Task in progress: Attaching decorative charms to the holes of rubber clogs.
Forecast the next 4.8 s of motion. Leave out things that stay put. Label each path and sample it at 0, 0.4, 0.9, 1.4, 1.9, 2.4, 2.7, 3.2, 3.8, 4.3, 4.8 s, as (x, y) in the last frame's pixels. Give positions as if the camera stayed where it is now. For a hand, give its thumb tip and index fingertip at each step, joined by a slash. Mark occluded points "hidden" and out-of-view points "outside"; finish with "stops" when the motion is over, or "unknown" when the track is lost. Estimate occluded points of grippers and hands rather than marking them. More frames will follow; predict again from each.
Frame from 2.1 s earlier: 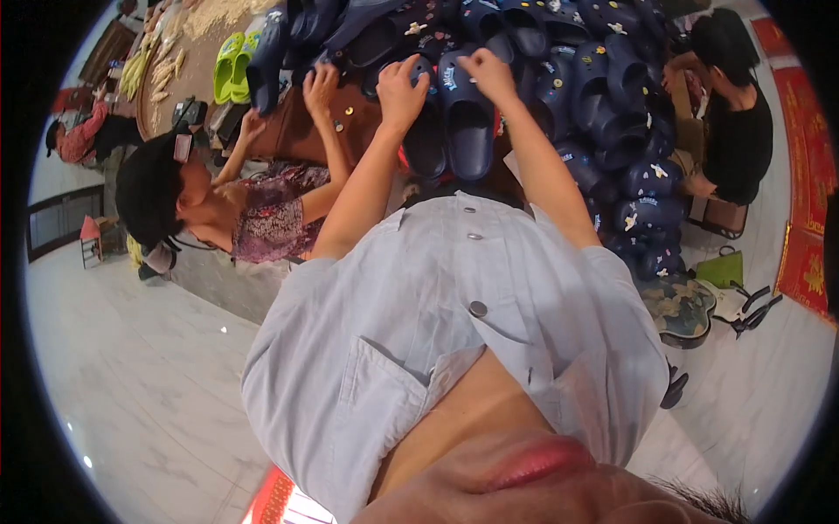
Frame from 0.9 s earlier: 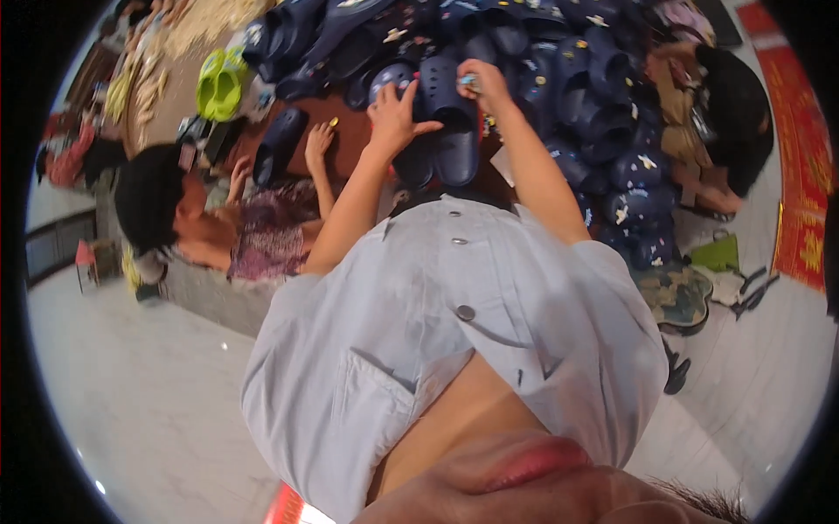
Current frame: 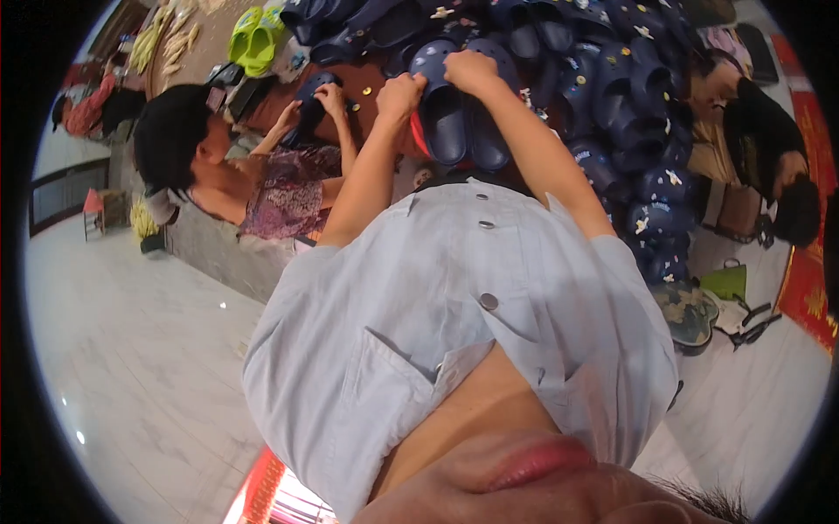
navy rubber clog (left foot): (439, 105) (440, 99) (431, 101) (436, 100) (437, 99) (438, 99) (442, 99) (440, 86) stops
left hand: (422, 77)/(409, 85) (412, 78)/(406, 85) (423, 78)/(400, 92) (413, 79)/(402, 82) (407, 80)/(404, 88) (416, 79)/(407, 84) (418, 81)/(409, 83) (474, 131)/(479, 120) (481, 137)/(499, 121) (480, 141)/(503, 119) (460, 92)/(463, 80)
right hand: (451, 73)/(454, 70) (444, 73)/(444, 71) (441, 78)/(440, 66) (440, 76)/(443, 65) (442, 75)/(447, 64) (448, 70)/(451, 66) (455, 62)/(457, 65) (490, 135)/(488, 138) (488, 152)/(498, 125) (490, 155)/(490, 140) (524, 106)/(522, 101)

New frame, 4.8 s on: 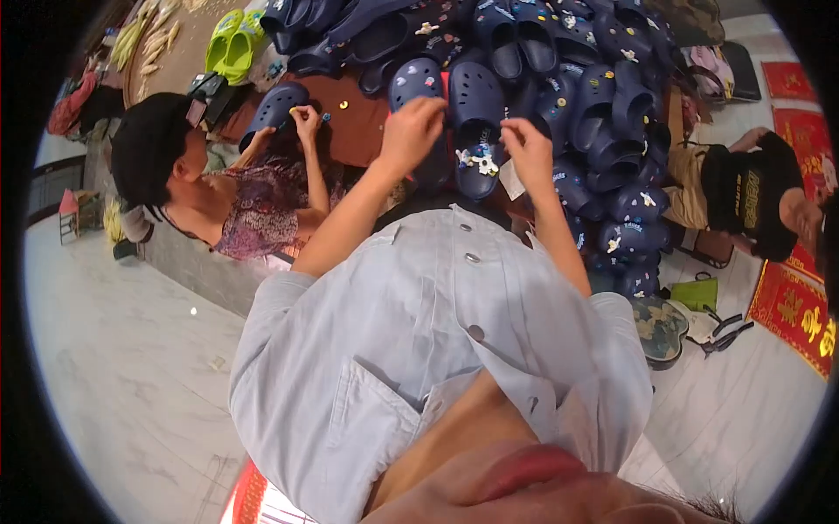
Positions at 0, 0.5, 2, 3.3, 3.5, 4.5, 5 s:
navy rubber clog (left foot): (421, 115) (423, 124) (416, 110) (388, 106) (396, 104) (420, 125) (420, 125)
left hand: (441, 117)/(445, 105) (416, 79)/(387, 86) (465, 160)/(467, 148) (409, 49)/(397, 45) (410, 44)/(400, 43) (480, 72)/(481, 67) (460, 115)/(461, 102)
right hand: (506, 133)/(504, 127) (412, 80)/(437, 66) (480, 171)/(480, 155) (453, 150)/(489, 128) (452, 146)/(488, 127) (500, 211)/(503, 209) (490, 248)/(486, 250)

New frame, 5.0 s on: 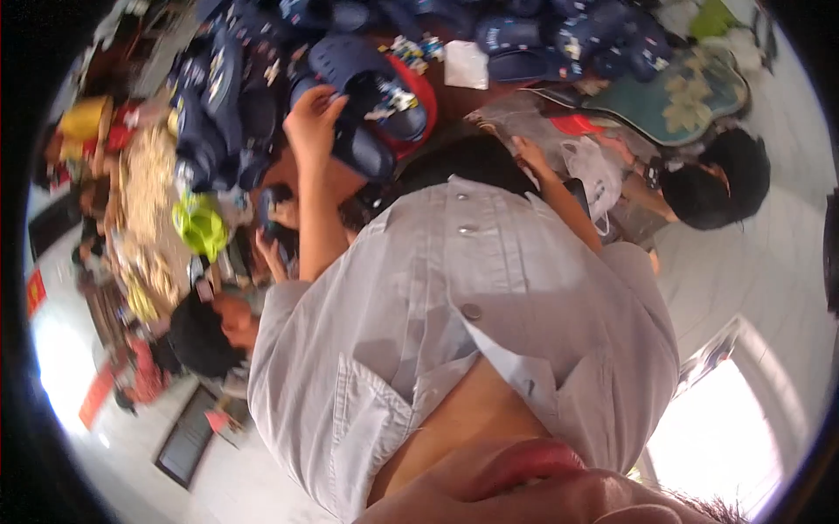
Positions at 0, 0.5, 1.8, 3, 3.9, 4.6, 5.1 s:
navy rubber clog (left foot): (349, 139) (349, 139) (349, 139) (334, 124) (332, 121) stops
white cartoon character charm: hidden hidden hidden hidden hidden (363, 41) (334, 52)
left hand: (344, 99)/(334, 91) (399, 121)/(391, 113) (368, 121)/(362, 113) (366, 98)/(356, 119) (365, 104)/(359, 117) stops
right hand: (513, 138)/(514, 143) (503, 121)/(506, 127) (448, 71)/(446, 68) (399, 95)/(415, 77) (402, 126)/(383, 124) (367, 42)/(366, 38) (332, 54)/(333, 42)

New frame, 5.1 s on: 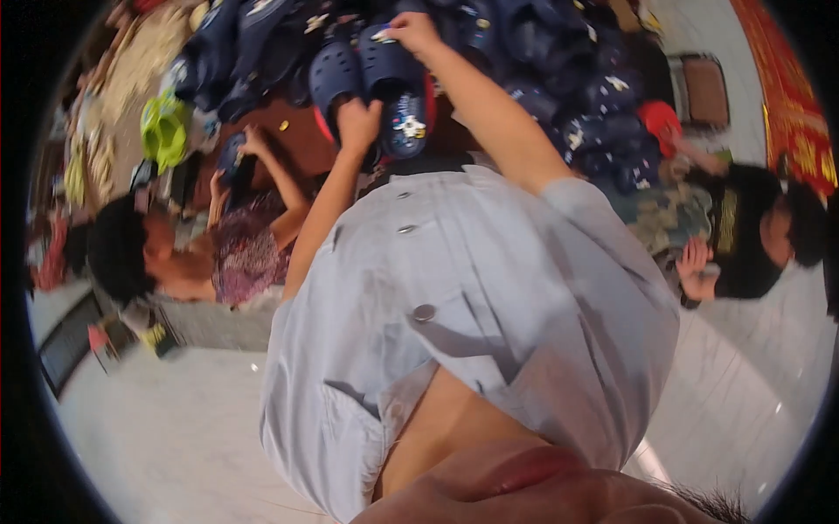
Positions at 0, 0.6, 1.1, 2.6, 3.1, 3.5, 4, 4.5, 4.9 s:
navy rubber clog (left foot): (338, 94) (333, 95) (327, 91) (312, 84) (326, 93) (338, 95) stops
navy rubber clog (right foot): (396, 86) (385, 92) (380, 94) (352, 93) (378, 97) (392, 89) stops
white cartoon character charm: (384, 35) (375, 41) (366, 42) (358, 29) (369, 41) (380, 44) stops
left hand: (380, 101)/(364, 108) (370, 107)/(355, 114) (363, 107)/(348, 116) (345, 95)/(322, 106) (362, 106)/(347, 118) (374, 107)/(361, 117) (377, 104)/(364, 114) stops
right hand: (382, 36)/(389, 27) (372, 40)/(381, 26) (369, 40)/(376, 29) (355, 25)/(370, 22) (369, 36)/(383, 30) (378, 38)/(389, 31) (381, 37)/(392, 29) stops

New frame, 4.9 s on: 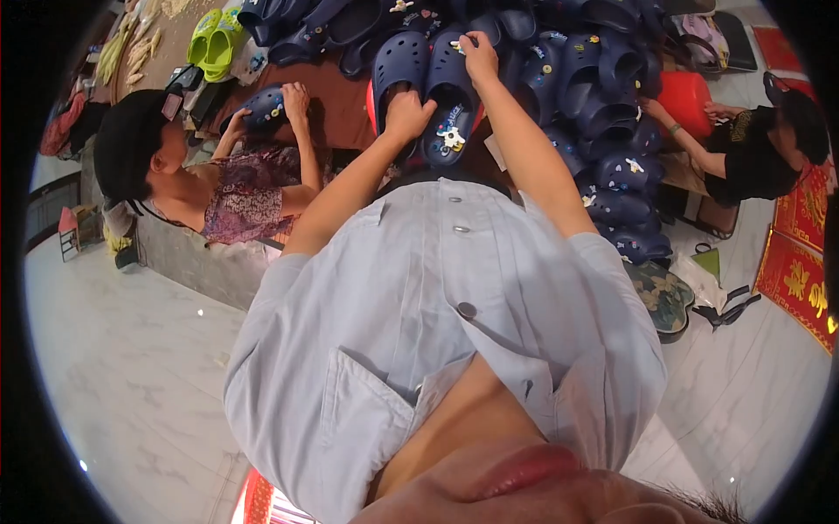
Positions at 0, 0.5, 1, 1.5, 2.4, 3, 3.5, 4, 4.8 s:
blue lettering charm: (452, 118) (452, 115) (468, 99) (485, 82) (472, 71) (472, 77) (478, 76) stops
small round charm: hidden hidden hidden hidden hidden hidden hidden (448, 150) (450, 127)
right hand: (460, 37)/(469, 35) (486, 81)/(494, 70) (458, 120)/(451, 111) (487, 94)/(490, 89) (473, 76)/(484, 73) (471, 78)/(483, 63) (479, 76)/(489, 66) (506, 96)/(509, 91) (454, 132)/(453, 122)

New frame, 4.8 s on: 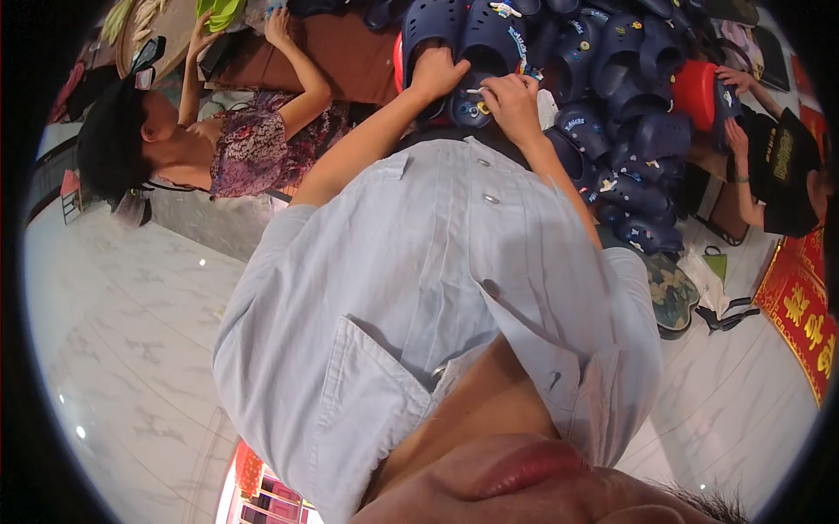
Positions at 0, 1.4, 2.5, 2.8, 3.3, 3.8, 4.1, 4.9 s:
small round charm: (481, 90) (494, 20) (483, 18) (486, 20) hidden hidden hidden hidden
left hand: (468, 63)/(446, 64) (467, 65)/(447, 63) (471, 63)/(454, 61) (476, 65)/(462, 57) (476, 65)/(460, 58) stops
right hand: (485, 96)/(485, 86) (493, 22)/(498, 19) (483, 20)/(490, 15) (485, 19)/(495, 18) (474, 36)/(489, 20) (471, 41)/(486, 26) (479, 52)/(490, 16) (488, 25)/(486, 22)

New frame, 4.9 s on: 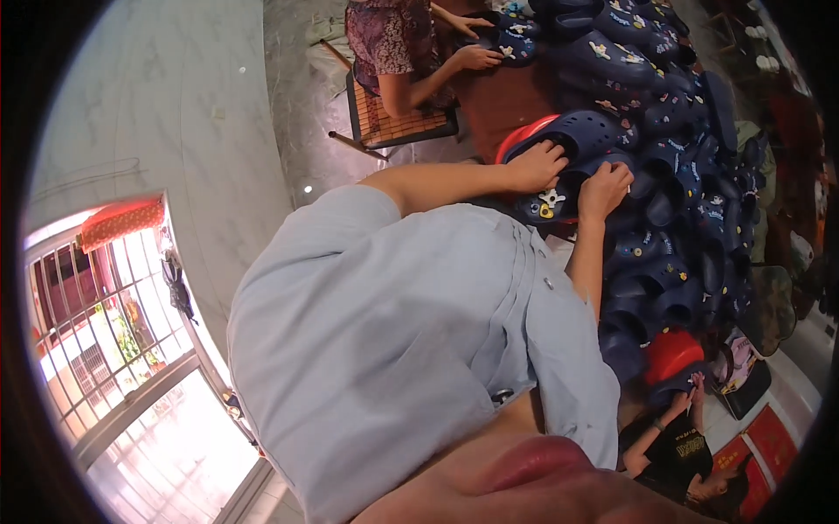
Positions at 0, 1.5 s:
left hand: (557, 183)/(566, 163) (391, 68)/(396, 67)

